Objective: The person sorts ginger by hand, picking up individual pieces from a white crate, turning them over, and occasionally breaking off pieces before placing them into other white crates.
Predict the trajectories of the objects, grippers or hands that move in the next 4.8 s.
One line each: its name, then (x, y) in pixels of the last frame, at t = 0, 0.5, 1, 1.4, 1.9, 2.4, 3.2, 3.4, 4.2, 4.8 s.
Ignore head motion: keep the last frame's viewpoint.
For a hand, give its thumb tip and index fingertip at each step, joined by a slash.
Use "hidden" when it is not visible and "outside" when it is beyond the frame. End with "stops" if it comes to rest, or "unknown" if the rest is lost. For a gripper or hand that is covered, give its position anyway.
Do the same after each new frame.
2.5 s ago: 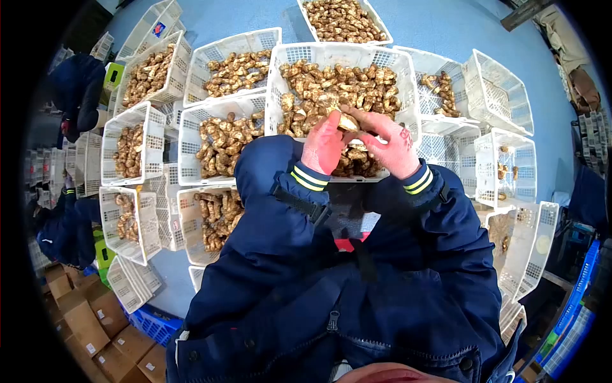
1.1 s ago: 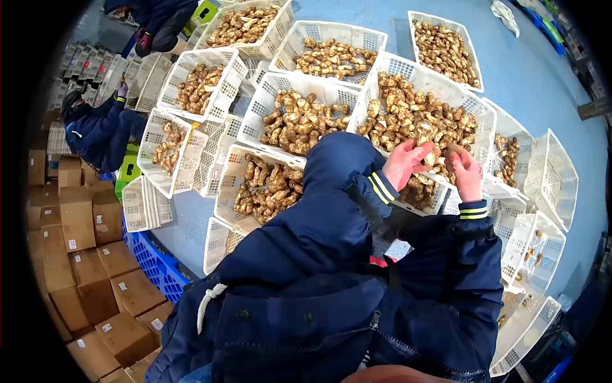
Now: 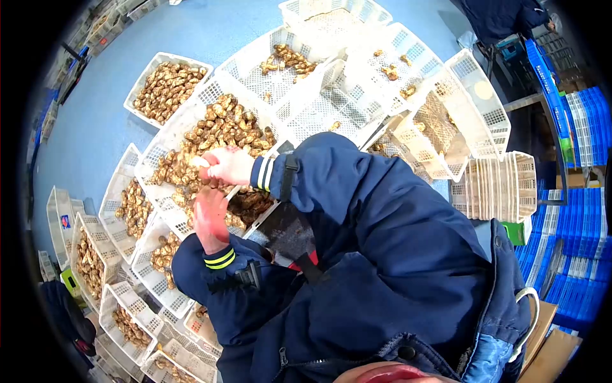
pale tan ginger piece: (200, 163) (195, 156) (197, 170) (201, 197) (203, 202) (199, 183) (205, 186) (206, 183) (191, 183) (198, 185)
left hand: (209, 199)/(207, 188) (205, 194)/(211, 185) (192, 202)/(193, 189) (182, 209)/(184, 202) (183, 212)/(184, 201) (187, 205)/(191, 191) (206, 197)/(215, 189) (212, 193)/(224, 188) (183, 206)/(207, 190) (199, 204)/(211, 199)
right hand: (201, 172)/(205, 172) (198, 161)/(195, 165) (204, 183)/(200, 171) (208, 178)/(198, 165) (206, 192)/(198, 183) (206, 186)/(203, 178) (205, 180)/(192, 176) (203, 174)/(190, 177) (186, 176)/(178, 162) (203, 177)/(189, 168)

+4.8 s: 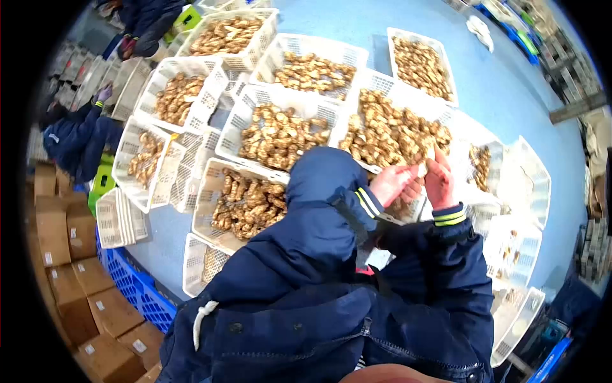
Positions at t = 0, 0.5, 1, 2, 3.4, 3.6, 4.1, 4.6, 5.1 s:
pale tan ginger piece: (426, 160) (422, 156) (346, 63) hidden hidden hidden hidden hidden hidden
brown ginger piece: hidden hidden hidden (420, 157) (441, 152) (434, 159) (509, 198) (496, 183) hidden
left hand: (414, 166)/(419, 176) (408, 160)/(413, 167) (368, 143)/(377, 141) (366, 134)/(377, 135) (399, 152)/(405, 156) (392, 146)/(399, 147) (390, 145)/(399, 145) (388, 142)/(396, 142) (372, 130)/(381, 130)
right hand: (435, 163)/(430, 143) (435, 156)/(429, 138) (369, 67)/(360, 69) (420, 156)/(420, 155) (441, 154)/(440, 135) (440, 159)/(437, 144) (505, 202)/(505, 189) (499, 184)/(496, 177) (396, 153)/(390, 148)

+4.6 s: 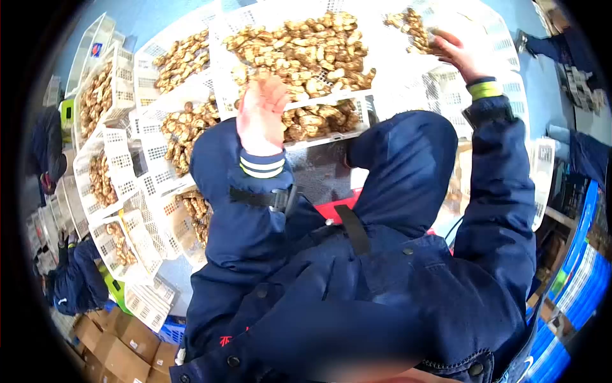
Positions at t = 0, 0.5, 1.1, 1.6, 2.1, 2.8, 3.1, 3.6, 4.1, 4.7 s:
knobby tan ginger piece: hidden hidden (321, 62) (383, 47) hidden hidden hidden hidden hidden hidden
brown ginger piece: hidden hidden hidden hidden hidden (292, 82) (304, 78) (315, 55) (457, 84) (431, 33)
left hand: (249, 85)/(262, 75) (217, 91)/(233, 79) (300, 85)/(313, 85) (280, 86)/(299, 81) (230, 89)/(249, 78) (276, 94)/(277, 75) (266, 86)/(276, 78) (267, 84)/(280, 78) (262, 88)/(280, 78) (259, 85)/(271, 78)
right hand: (435, 40)/(428, 33) (298, 73)/(290, 71) (334, 64)/(318, 31) (384, 36)/(380, 30) (309, 83)/(301, 76) (302, 88)/(288, 64) (313, 74)/(305, 72) (334, 48)/(333, 57) (457, 85)/(452, 82) (436, 35)/(425, 31)

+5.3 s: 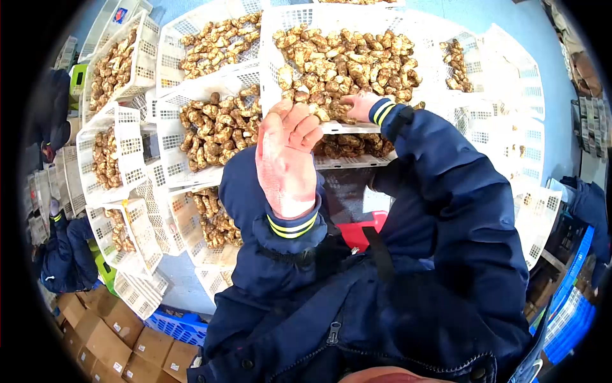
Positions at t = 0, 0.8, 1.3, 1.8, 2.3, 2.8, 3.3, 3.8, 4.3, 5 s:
mottled brown ginger piece: hidden (436, 108) (428, 108) (430, 75) hidden hidden hidden hidden hidden hidden
thick brown ginger piece: hidden hidden hidden hidden hidden (392, 90) (423, 78) hidden hidden hidden
pale tan ginger piece: hidden hidden hidden hidden hidden hidden hidden hidden (357, 47) (424, 103)
left hand: (268, 125)/(287, 102) (348, 118)/(362, 112) (355, 118)/(366, 113) (334, 115)/(347, 105) (313, 111)/(330, 103) (329, 118)/(344, 106) (332, 118)/(343, 109) (343, 119)/(359, 113) (346, 121)/(357, 111) (361, 124)/(371, 119)
right hand: (346, 112)/(340, 99) (468, 130)/(437, 81) (442, 115)/(425, 86) (434, 71)/(429, 64) (362, 111)/(360, 108) (425, 109)/(396, 63) (434, 69)/(426, 63) (380, 36)/(376, 32) (360, 50)/(357, 39) (444, 93)/(422, 71)

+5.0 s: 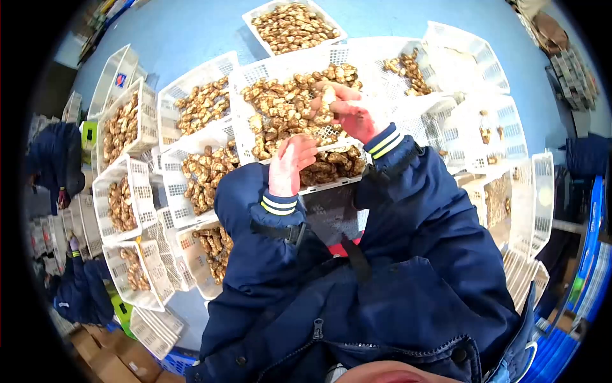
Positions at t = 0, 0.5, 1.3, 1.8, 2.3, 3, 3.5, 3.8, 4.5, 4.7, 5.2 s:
pale tan ginger piece: (325, 105) (330, 101) (373, 94) hidden hidden hidden hidden hidden hidden hidden hidden
mottled tan ginger piece: hidden hidden hidden hidden hidden (307, 112) (313, 122) (312, 125) (301, 123) (306, 125) (361, 87)
left hand: (293, 138)/(305, 134) (295, 135)/(306, 133) (292, 138)/(303, 135) (290, 137)/(304, 135) (280, 133)/(294, 129) (284, 132)/(315, 130) (300, 134)/(314, 129) (295, 134)/(309, 128) (299, 143)/(297, 127) (305, 143)/(298, 126) (283, 136)/(290, 130)
right hand: (335, 92)/(317, 83) (335, 91)/(321, 85) (373, 81)/(367, 80) (302, 72)/(302, 70) (288, 96)/(288, 91) (321, 92)/(313, 96) (318, 120)/(306, 107) (312, 124)/(300, 106) (319, 120)/(307, 98) (322, 120)/(305, 103) (370, 74)/(357, 70)

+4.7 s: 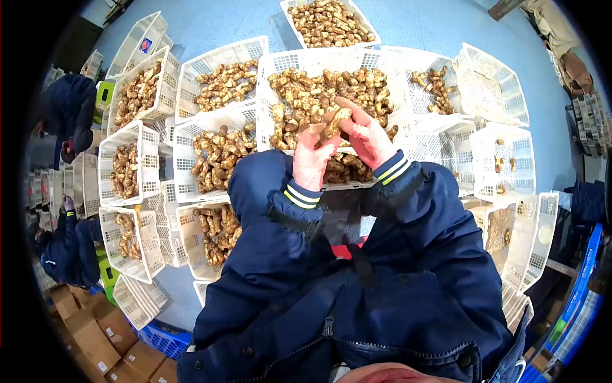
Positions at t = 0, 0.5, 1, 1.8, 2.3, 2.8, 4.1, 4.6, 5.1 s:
mottled tan ginger piece: (335, 124) (392, 96) (437, 82) hidden hidden hidden hidden hidden hidden
tan ginger piece: hidden hidden hidden (371, 73) (390, 76) hidden hidden hidden hidden
stubby tan ginger piece: hidden hidden hidden hidden hidden (371, 73) (365, 75) (350, 96) (438, 119)
left hand: (331, 141)/(326, 122) (310, 130)/(317, 125) (315, 132)/(324, 127) (320, 131)/(329, 128) (321, 135)/(331, 134) (329, 128)/(341, 133) (329, 135)/(337, 134) (328, 133)/(338, 132) (340, 131)/(345, 136)
right hand: (354, 122)/(338, 101) (404, 85)/(392, 78) (437, 72)/(433, 72) (377, 63)/(369, 58) (395, 74)/(389, 62) (368, 71)/(375, 64) (370, 71)/(360, 59) (361, 101)/(343, 88) (445, 110)/(441, 108)

